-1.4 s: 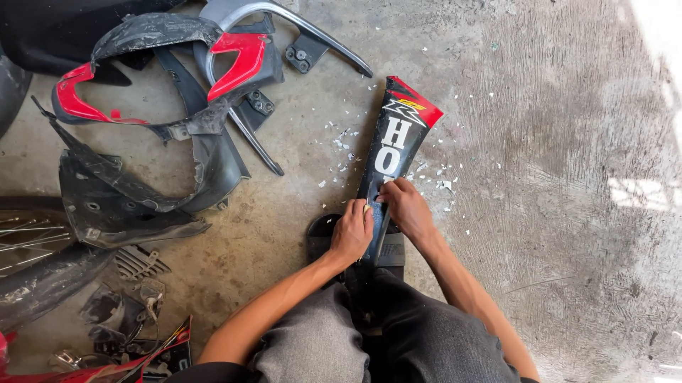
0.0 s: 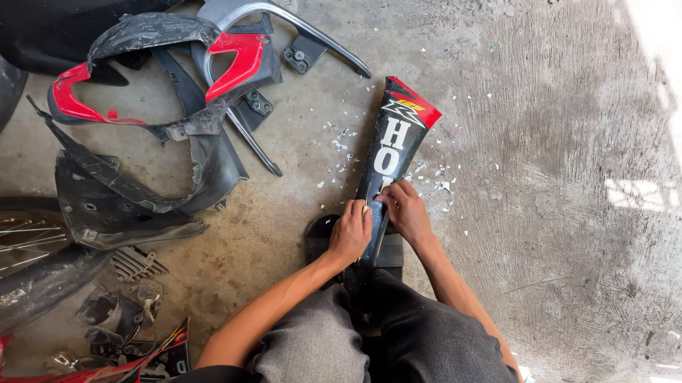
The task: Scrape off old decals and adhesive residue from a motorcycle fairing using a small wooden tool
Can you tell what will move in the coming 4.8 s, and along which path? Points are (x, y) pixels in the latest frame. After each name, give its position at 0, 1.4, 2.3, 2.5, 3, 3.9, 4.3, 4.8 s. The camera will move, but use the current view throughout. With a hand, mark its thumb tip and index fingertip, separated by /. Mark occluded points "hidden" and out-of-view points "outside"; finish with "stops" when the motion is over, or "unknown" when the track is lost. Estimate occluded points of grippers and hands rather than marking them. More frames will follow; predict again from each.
right hand: (376, 197)/(383, 196) (386, 185)/(388, 193) (377, 194)/(385, 190) (380, 187)/(386, 191) (385, 183)/(390, 189) (386, 182)/(387, 187) (387, 175)/(388, 183) (394, 173)/(393, 180)

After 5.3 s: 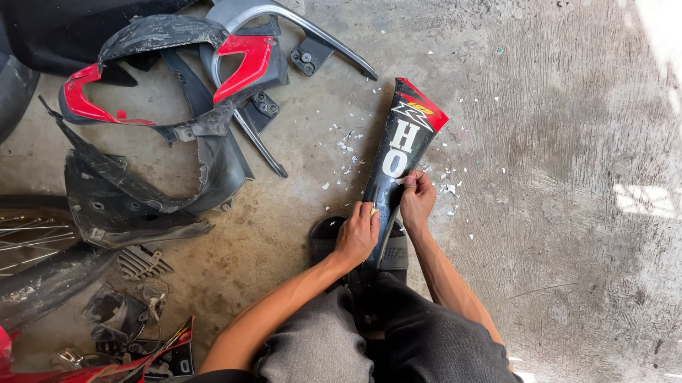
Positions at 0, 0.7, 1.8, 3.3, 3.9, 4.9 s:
pale yellow utility knife: (374, 211) (370, 211) (400, 207) (424, 199) (425, 191) (421, 188)
left hand: (376, 214)/(373, 207) (374, 213)/(371, 208) (402, 208)/(396, 200) (391, 185)/(391, 185) (384, 177)/(384, 180) (395, 185)/(388, 179)
right hand: (409, 175)/(405, 180) (430, 169)/(423, 170) (393, 218)/(401, 209) (419, 199)/(421, 195) (399, 191)/(417, 184) (395, 191)/(415, 175)

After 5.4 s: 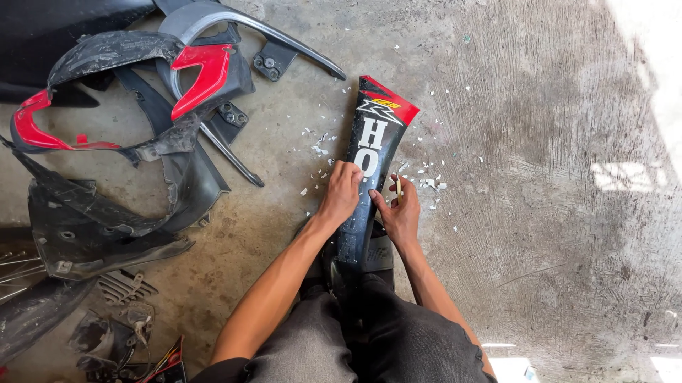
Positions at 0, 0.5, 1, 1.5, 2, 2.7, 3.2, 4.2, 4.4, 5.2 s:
pale yellow utility knife: (399, 188) (398, 188) (398, 188) (398, 188) (399, 190) (356, 208) stops
left hand: (360, 172)/(357, 177) (368, 176)/(363, 181) (371, 183)/(363, 181) (367, 179)/(362, 181) (354, 176)/(353, 178) (350, 192)/(354, 195) (353, 194)/(357, 197) stops
right hand: (369, 192)/(392, 177) (370, 192)/(392, 177) (370, 193)/(392, 177) (370, 192)/(392, 177) (371, 193)/(394, 178) (370, 184)/(361, 179) (364, 183)/(370, 185) (366, 177)/(372, 175) stops

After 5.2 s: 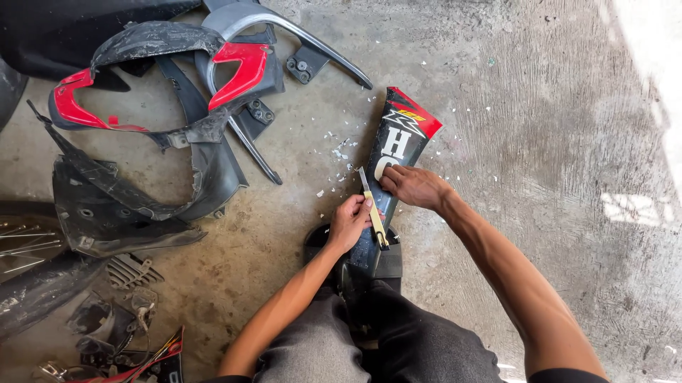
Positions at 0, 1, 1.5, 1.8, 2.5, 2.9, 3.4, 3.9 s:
pale yellow utility knife: (374, 213) (376, 214) (358, 215) stops
left hand: (374, 199)/(375, 201) (376, 200)/(377, 202) (353, 197)/(361, 200) (345, 199)/(356, 202) (351, 199)/(360, 204) stops
right hand: (383, 186)/(391, 182) (388, 174)/(394, 171) (446, 191)/(456, 169) (383, 222)/(375, 200) (380, 227)/(375, 202) (389, 208)/(381, 187) (394, 198)/(393, 195) (391, 195)/(393, 193)

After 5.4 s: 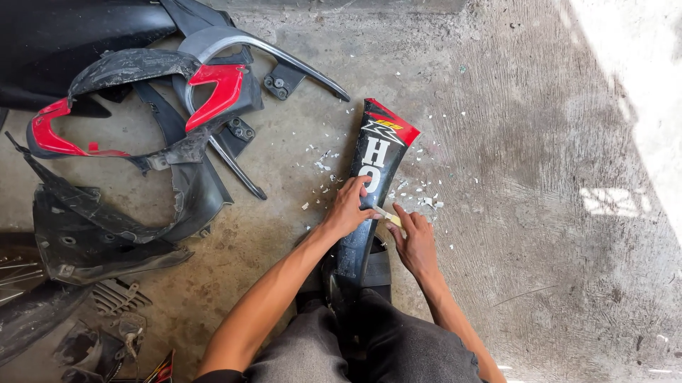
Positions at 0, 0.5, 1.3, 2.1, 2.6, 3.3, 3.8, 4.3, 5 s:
pale yellow utility knife: (393, 219) (387, 212) (386, 207) (386, 203) (386, 202) (386, 201) (390, 209) (394, 216) (393, 223)
left hand: (380, 217)/(369, 180) (382, 210)/(368, 178) (382, 206)/(368, 179) (382, 204)/(367, 178) (383, 203)/(367, 178) (382, 201)/(366, 177) (377, 203)/(377, 193) (374, 188)/(368, 188) (360, 216)/(339, 189)
right hand: (387, 224)/(393, 206) (386, 214)/(386, 205) (385, 210)/(388, 202) (385, 207)/(387, 201) (385, 206)/(388, 200) (385, 204)/(389, 199) (417, 197)/(402, 199) (371, 220)/(383, 215) (367, 227)/(382, 220)

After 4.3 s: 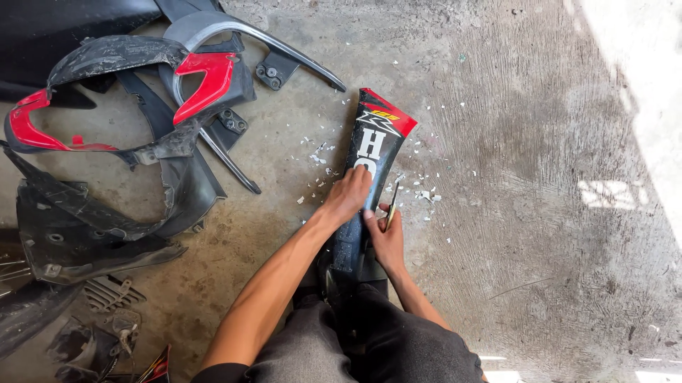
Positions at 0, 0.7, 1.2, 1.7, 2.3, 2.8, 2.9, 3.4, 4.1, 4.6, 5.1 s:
black and red Honda fairing panel: (361, 188) (361, 194) (360, 210) stops
pale yellow utility knife: (391, 211) (390, 217) (389, 232) (392, 238) (401, 227) (383, 219) stops
left hand: (370, 181)/(365, 182) (357, 210)/(335, 182) (355, 232)/(339, 203) (337, 177)/(324, 155) (354, 210)/(357, 182) (366, 222)/(350, 183) (366, 222)/(351, 183) (365, 215)/(349, 182) (368, 212)/(349, 180) stops
right hand: (367, 214)/(380, 209) (363, 222)/(379, 214) (362, 239)/(377, 230) (375, 238)/(379, 235) (404, 229)/(400, 222) (376, 223)/(375, 213) (376, 224)/(374, 215) (374, 222)/(371, 215) (376, 219)/(376, 218) (374, 219)/(372, 217) (369, 221)/(369, 217)

